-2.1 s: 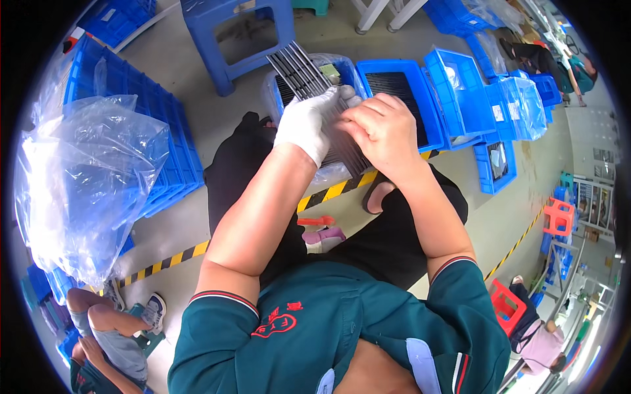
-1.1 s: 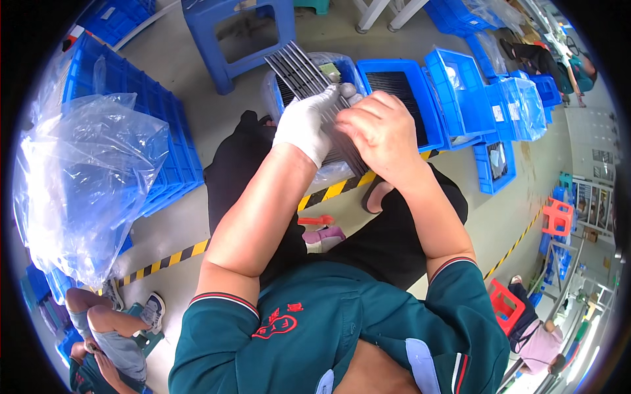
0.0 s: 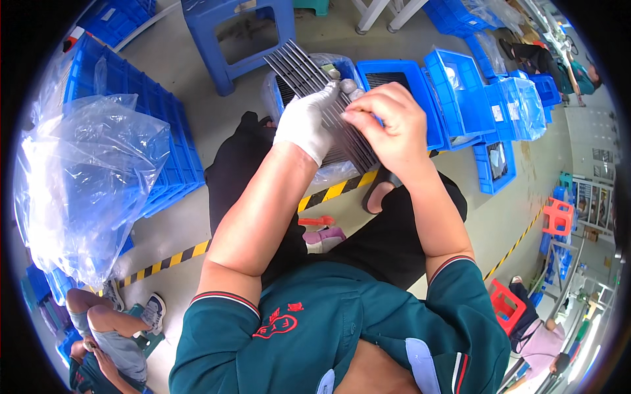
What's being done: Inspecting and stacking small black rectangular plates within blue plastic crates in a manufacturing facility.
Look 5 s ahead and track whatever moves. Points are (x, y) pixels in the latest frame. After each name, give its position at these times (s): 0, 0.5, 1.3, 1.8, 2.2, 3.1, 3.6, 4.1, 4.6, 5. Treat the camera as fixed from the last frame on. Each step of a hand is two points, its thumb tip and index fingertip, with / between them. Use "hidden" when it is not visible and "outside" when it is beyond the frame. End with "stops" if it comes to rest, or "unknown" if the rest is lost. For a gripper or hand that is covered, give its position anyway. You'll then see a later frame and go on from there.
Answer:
bunch of thin black plates: (323, 105) (322, 107) (323, 107) (325, 100) (337, 129) (377, 89) hidden hidden hidden hidden
small thin metal pick tool: (346, 110) (340, 118) (340, 119) (333, 126) (382, 179) (471, 204) (468, 189) stops
left hand: (333, 80)/(339, 80) (331, 83)/(340, 75) (333, 84)/(342, 78) (333, 86)/(339, 82) (348, 119)/(352, 117) (382, 103)/(377, 93) (396, 108)/(398, 95) (389, 110)/(389, 95) (384, 89)/(385, 88) (389, 98)/(388, 93)
right hand: (347, 119)/(354, 113) (343, 122)/(351, 114) (343, 125)/(350, 117) (338, 130)/(341, 123) (384, 185)/(393, 179) (470, 209)/(474, 201) (471, 194)/(473, 189) unknown

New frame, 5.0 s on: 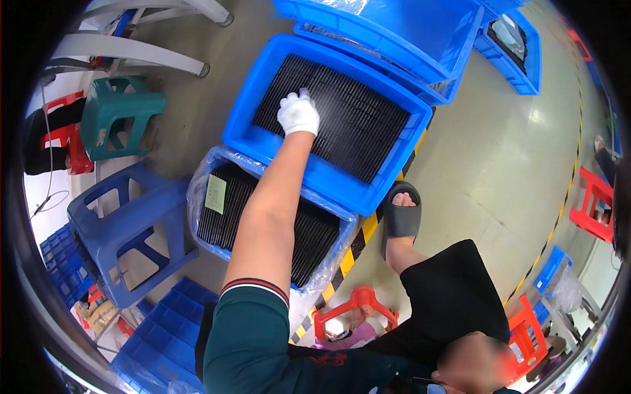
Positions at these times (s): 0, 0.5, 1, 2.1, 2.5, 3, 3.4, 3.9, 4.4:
bunch of thin black plates: hidden hidden hidden hidden (306, 233) (270, 256) (256, 340) outside outside
small thin metal pick tool: (428, 379) outside outside outside outside outside (374, 382) outside outside
left hand: (309, 101)/(302, 93) (350, 203)/(341, 188) (287, 258)/(270, 245) (329, 229)/(328, 220) (316, 255)/(300, 238) (269, 248)/(285, 244) (233, 335)/(257, 325) outside outside
right hand: (430, 388)/(440, 375) outside outside outside outside outside (376, 383)/(378, 380) outside outside

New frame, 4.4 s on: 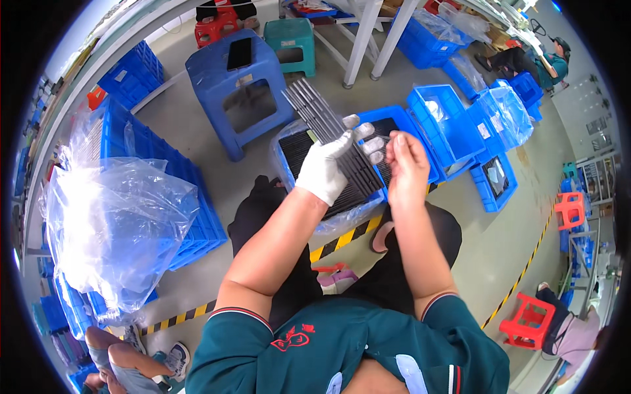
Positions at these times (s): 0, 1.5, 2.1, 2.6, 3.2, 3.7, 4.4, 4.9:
bunch of thin black plates: (333, 136) (373, 177) (370, 175) (370, 173) (358, 163) (356, 162) (354, 157) (353, 157)
small thin metal pick tool: (388, 138) hidden hidden (389, 132) (381, 140) (364, 151) (370, 137) (364, 144)
left hand: (350, 133)/(357, 123) (388, 183)/(397, 179) (384, 181)/(392, 176) (384, 181)/(392, 174) (373, 169)/(380, 162) (370, 170)/(376, 160) (368, 163)/(374, 154) (366, 163)/(371, 153)
right hand: (399, 137)/(392, 132) (381, 133)/(375, 126) (380, 139)/(374, 130) (380, 139)/(376, 127) (384, 140)/(380, 133) (367, 152)/(375, 147) (372, 139)/(375, 137) (368, 145)/(371, 140)

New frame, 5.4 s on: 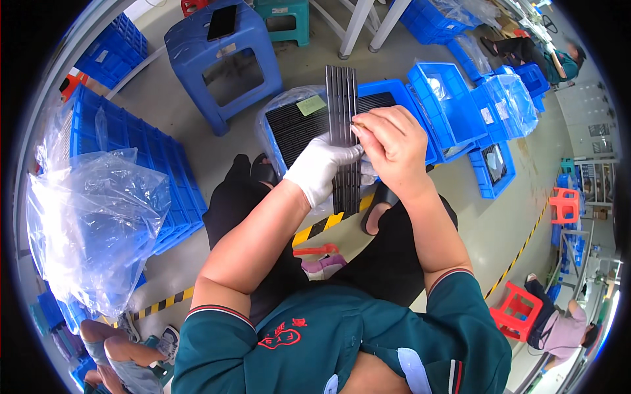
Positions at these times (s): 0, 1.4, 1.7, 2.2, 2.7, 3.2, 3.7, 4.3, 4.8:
bunch of thin black plates: (344, 139) (346, 141) (346, 143) (349, 144) (350, 143) (349, 143) (345, 143) (353, 141) (329, 127)
small thin metal pick tool: (355, 123) (348, 127) (357, 127) (354, 126) (358, 124) (356, 128) (340, 130) (347, 131) (372, 121)
left hand: (360, 147)/(367, 133) (361, 151)/(364, 137) (363, 149)/(370, 137) (365, 150)/(371, 136) (365, 149)/(371, 137) (366, 151)/(372, 139) (362, 151)/(364, 142) (366, 155)/(371, 141) (338, 112)/(353, 118)
right hand: (359, 127)/(364, 121) (351, 132)/(355, 124) (360, 131)/(362, 123) (357, 130)/(361, 123) (361, 127)/(364, 119) (357, 131)/(359, 123) (348, 131)/(349, 124) (349, 134)/(352, 128) (373, 125)/(376, 120)

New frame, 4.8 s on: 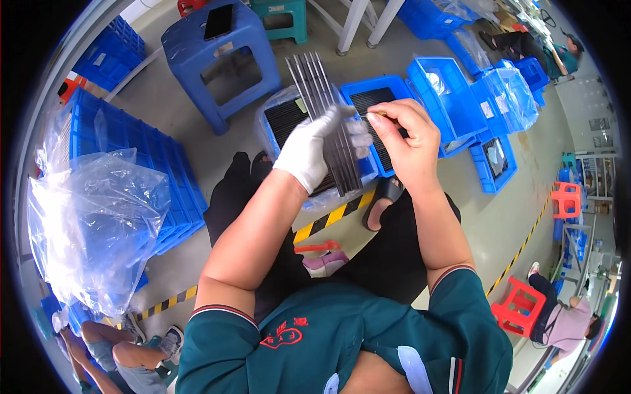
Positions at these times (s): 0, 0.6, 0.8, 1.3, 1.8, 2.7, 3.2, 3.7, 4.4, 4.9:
small thin metal pick tool: (370, 114) (350, 130) (342, 133) (346, 130) (339, 133) (333, 140) (340, 134) (341, 132) (331, 138) (334, 133)
left hand: (335, 106)/(350, 112) (327, 107)/(341, 106) (328, 110)/(339, 108) (330, 109)/(342, 108) (328, 111)/(336, 108) (330, 109)/(341, 107) stops
right hand: (371, 119)/(374, 113) (354, 136)/(355, 129) (348, 139)/(349, 132) (348, 132)/(354, 128) (342, 139)/(346, 132) (339, 143)/(341, 136) (344, 135)/(345, 129) (342, 136)/(345, 130) (336, 140)/(339, 133) (339, 135)/(340, 129)

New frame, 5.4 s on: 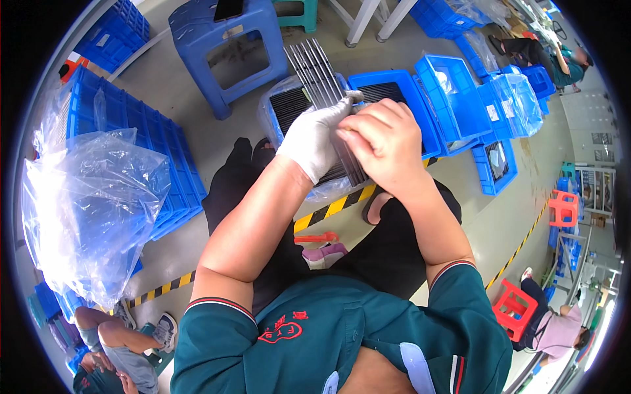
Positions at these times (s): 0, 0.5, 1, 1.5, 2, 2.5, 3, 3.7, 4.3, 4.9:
bunch of thin black plates: (329, 111) (330, 113) (322, 109) (329, 107) (336, 138) (375, 101) (374, 98) hidden hidden hidden
small thin metal pick tool: (341, 128) (342, 126) (338, 128) (350, 118) (450, 183) (467, 224) (472, 199) (471, 202) (470, 204) (457, 218)
left hand: (344, 99)/(358, 97) (342, 99)/(358, 96) (336, 100)/(346, 98) (339, 97)/(347, 97) (346, 137)/(350, 137) (371, 103)/(369, 103) (376, 96)/(374, 94) (374, 96)/(373, 91) (381, 98)/(382, 90) (309, 163)/(304, 151)
right hand: (347, 132)/(350, 126) (347, 128)/(351, 123) (338, 135)/(342, 130) (356, 121)/(359, 116) (455, 187)/(456, 183) (462, 227)/(470, 218) (473, 201)/(474, 198) unknown

